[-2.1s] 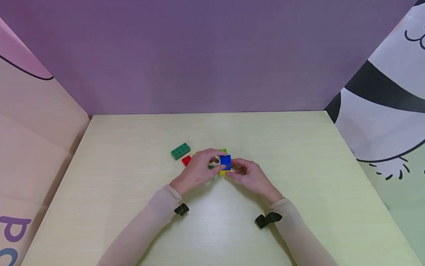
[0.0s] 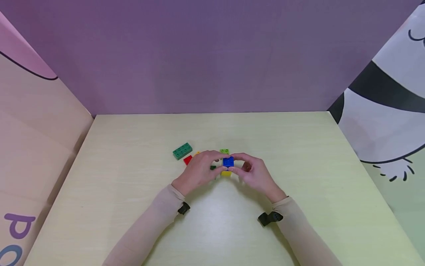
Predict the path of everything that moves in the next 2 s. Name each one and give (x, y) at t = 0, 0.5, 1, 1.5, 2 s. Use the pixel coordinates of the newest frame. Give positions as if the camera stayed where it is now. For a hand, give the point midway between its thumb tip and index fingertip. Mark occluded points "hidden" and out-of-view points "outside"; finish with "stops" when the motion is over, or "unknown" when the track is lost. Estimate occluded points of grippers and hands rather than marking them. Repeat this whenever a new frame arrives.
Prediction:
left hand: (236, 163) (226, 168) (221, 171) (222, 170) (223, 161)

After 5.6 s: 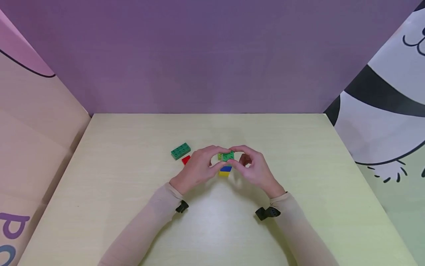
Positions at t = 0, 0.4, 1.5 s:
left hand: (236, 158) (236, 158) (210, 162)

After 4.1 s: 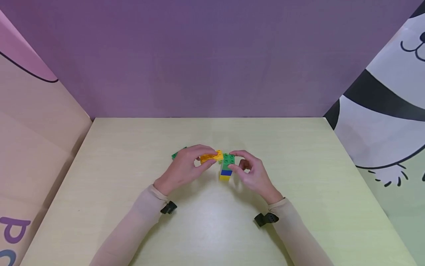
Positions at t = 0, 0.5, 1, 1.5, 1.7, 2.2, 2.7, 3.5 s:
long yellow brick: (212, 157) (222, 158) stops
left hand: (224, 159) (234, 160) (236, 160) (236, 162) (236, 161) (236, 162) (235, 161) (225, 163)

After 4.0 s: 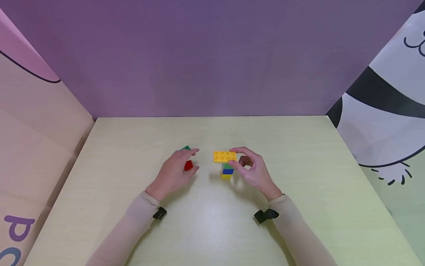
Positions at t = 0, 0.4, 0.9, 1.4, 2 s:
left hand: (207, 158) (199, 158) (200, 162) (201, 164) (204, 163)

